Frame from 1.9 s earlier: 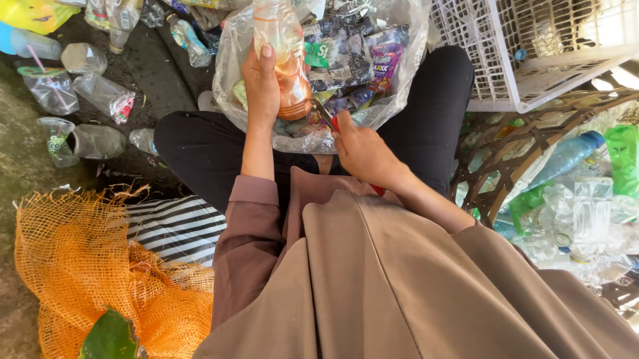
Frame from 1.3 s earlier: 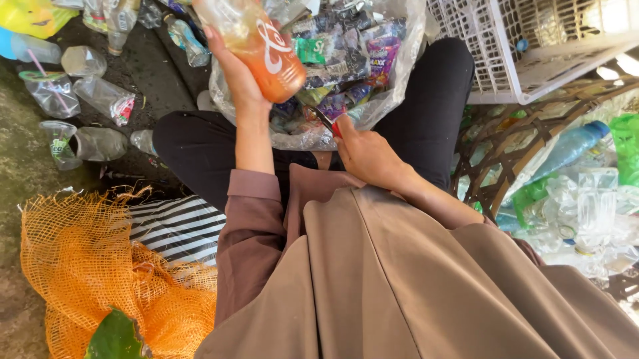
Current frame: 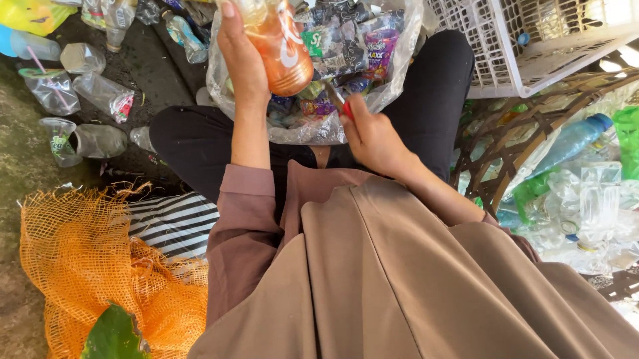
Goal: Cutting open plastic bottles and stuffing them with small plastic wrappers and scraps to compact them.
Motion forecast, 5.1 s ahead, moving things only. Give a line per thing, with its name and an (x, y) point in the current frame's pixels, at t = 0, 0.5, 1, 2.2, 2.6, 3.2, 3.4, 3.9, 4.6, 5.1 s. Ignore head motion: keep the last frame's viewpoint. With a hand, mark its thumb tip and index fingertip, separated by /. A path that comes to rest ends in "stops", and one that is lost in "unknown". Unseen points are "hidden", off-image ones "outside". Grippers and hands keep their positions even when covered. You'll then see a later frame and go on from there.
red utility knife: (347, 111) (343, 124) (341, 129) (344, 113) (348, 117) (348, 117) (347, 110) (345, 113) (346, 116) (350, 112)
clear bottle with orange neck ring: (272, 35) (274, 39) (271, 37) (285, 48) (274, 49) (273, 47) (279, 44) (266, 35) (261, 43) (279, 44)
orange bottle label: (279, 48) (280, 53) (279, 51) (295, 63) (287, 64) (286, 60) (291, 59) (281, 55) (275, 55) (288, 58)
left hand: (232, 12)/outside (235, 24)/(258, 9) (227, 26)/(250, 4) (251, 44)/(280, 35) (242, 43)/(270, 31) (234, 45)/(261, 30) (241, 42)/(273, 34) (233, 33)/(255, 17) (218, 37)/(243, 18) (228, 35)/(264, 20)
right hand: (344, 121)/(349, 111) (343, 136)/(347, 121) (341, 140)/(344, 124) (340, 117)/(345, 105) (346, 121)/(348, 121) (346, 117)/(340, 125) (343, 115)/(344, 108) (339, 119)/(343, 113) (343, 122)/(348, 116) (346, 115)/(344, 110)

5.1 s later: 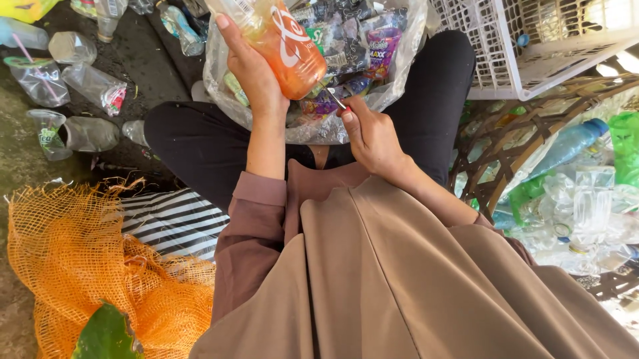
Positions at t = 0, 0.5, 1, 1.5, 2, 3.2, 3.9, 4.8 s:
red utility knife: (348, 111) (345, 112) (353, 107) (339, 103) (331, 73) (337, 104) (363, 114) (366, 111)
clear bottle with orange neck ring: (276, 40) (278, 47) (282, 50) (287, 51) (299, 55) (285, 52) (282, 55) (309, 55)
orange bottle label: (286, 54) (289, 61) (292, 64) (295, 69) (307, 78) (292, 70) (310, 67) (316, 90)
left hand: (223, 29)/(261, 14) (231, 36)/(268, 29) (247, 41)/(269, 29) (265, 53)/(273, 30) (288, 54)/(292, 41) (268, 54)/(275, 38) (265, 60)/(271, 38) (289, 73)/(292, 68)
right hand: (344, 114)/(342, 109) (337, 111)/(347, 104) (346, 110)/(344, 86) (336, 106)/(335, 65) (327, 73)/(335, 69) (335, 110)/(341, 71) (359, 81)/(346, 62) (344, 107)/(353, 74)

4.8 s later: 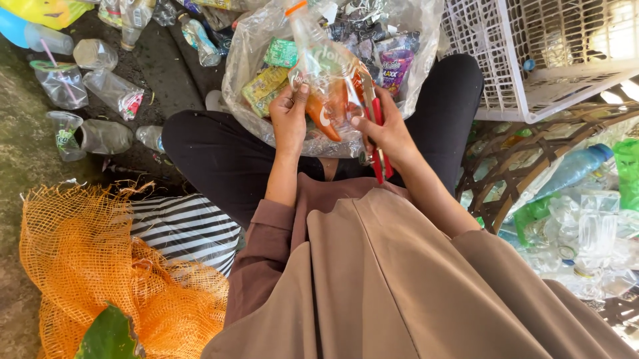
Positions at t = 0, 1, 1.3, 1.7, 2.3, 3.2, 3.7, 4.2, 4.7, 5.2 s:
red utility knife: (376, 125) (622, 181) (608, 184) (548, 99) outside outside (426, 23) (359, 45) (357, 73) (362, 65)
orange bottle label: (327, 102) (352, 83) (345, 58) stops
clear water bottle with blue neck ring: hidden hidden hidden hidden hidden outside outside (336, 28) (322, 12) (332, 16)
blue and white bottle label: hidden hidden hidden hidden hidden outside outside (335, 22) (323, 10) (333, 13)
left hand: (304, 86)/(307, 81) (331, 60)/(324, 36) (313, 51)/(305, 29) outside outside outside (328, 15)/outside (334, 32)/(329, 27) (318, 19)/(315, 16) (326, 23)/(324, 20)
right hand: (355, 120)/(366, 89) outside outside/(636, 181) (574, 66)/(573, 54) outside outside outside (353, 51)/(360, 42) (353, 82)/(364, 73) (358, 75)/(370, 64)

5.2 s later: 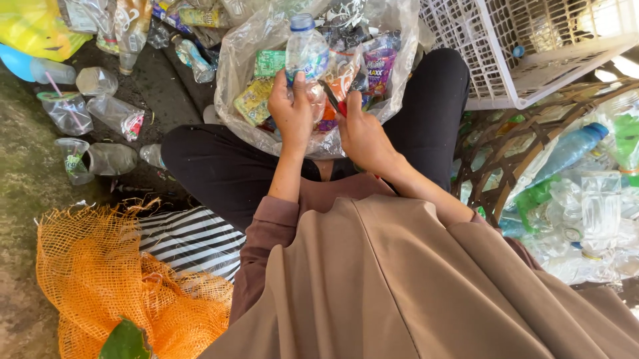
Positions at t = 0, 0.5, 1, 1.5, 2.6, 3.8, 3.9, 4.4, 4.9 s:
red utility knife: (342, 109) (345, 106) (346, 114) (359, 106) (554, 120) outside outside outside outside
clear water bottle with blue neck ring: (307, 66) (304, 61) (305, 64) (309, 66) (602, 68) hidden hidden hidden hidden
left hand: (301, 74)/(299, 69) (297, 69)/(299, 63) (295, 73)/(299, 68) (272, 76)/(287, 79) (332, 112)/(319, 99) (201, 106)/(177, 89) (190, 110)/(165, 92) (181, 136)/(153, 125) (293, 77)/(263, 51)
right hand: (339, 118)/(350, 107) (341, 115)/(351, 101) (338, 123)/(350, 113) (331, 113)/(348, 87) (601, 91)/(586, 76) outside outside outside outside

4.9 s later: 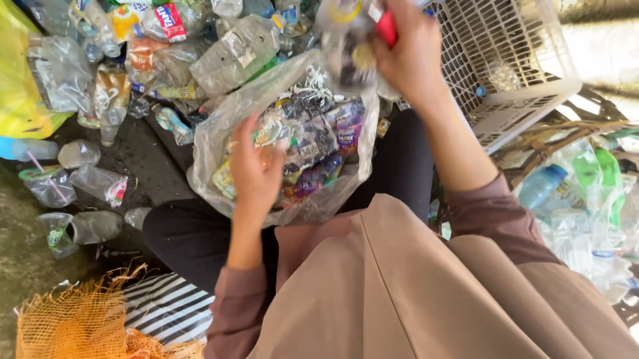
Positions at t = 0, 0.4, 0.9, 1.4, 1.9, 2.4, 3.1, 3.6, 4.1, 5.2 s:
red utility knife: (385, 27) (356, 149) (342, 156) (332, 155) (340, 170) (337, 169) (333, 158) (334, 151) (322, 150) (323, 158)
bottle with black label and yellow neck ring: (349, 45) (299, 143) (311, 157) (307, 159) (309, 159) (307, 155) (306, 151) (304, 148) (292, 147) (291, 149)
left hand: (281, 141)/(252, 115) (303, 133)/(283, 113) (306, 145)/(298, 132) (299, 139)/(298, 130) (299, 138)/(294, 128) (294, 136)/(284, 123) (296, 130)/(286, 117) (294, 125)/(284, 112) (276, 124)/(272, 114) (279, 131)/(270, 118)
right hand: (372, 39)/(375, 12) (329, 158)/(327, 123) (342, 167)/(345, 152) (332, 166)/(338, 155) (340, 182)/(345, 172) (336, 183)/(342, 175) (332, 171)/(340, 162) (332, 165)/(339, 154) (321, 163)/(327, 156) (319, 170)/(328, 160)

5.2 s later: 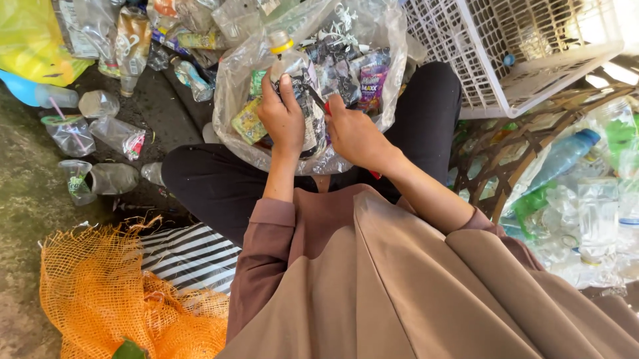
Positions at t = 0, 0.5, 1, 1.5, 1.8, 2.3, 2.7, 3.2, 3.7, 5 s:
red utility knife: (329, 109) (333, 140) (331, 112) (349, 133) (342, 122) (324, 134) (325, 125) (325, 124) (329, 115) (346, 98)
bottle with black label and yellow neck ring: (298, 100) (287, 88) (297, 90) (300, 91) (288, 84) (278, 80) (279, 76) (276, 71) (280, 81) (285, 72)
left hand: (285, 79)/(275, 68) (263, 68)/(257, 53) (286, 80)/(273, 65) (288, 84)/(274, 66) (271, 75)/(257, 57) (251, 68)/(248, 49) (233, 51)/(232, 27) (224, 45)/(232, 25) (233, 55)/(243, 45) (290, 89)/(275, 74)
right hand: (326, 122)/(334, 111) (333, 150)/(339, 141) (330, 128)/(336, 117) (337, 133)/(341, 129) (337, 134)/(344, 122) (325, 142)/(332, 132) (324, 135)/(332, 128) (327, 136)/(333, 126) (327, 129)/(331, 115) (329, 108)/(340, 89)

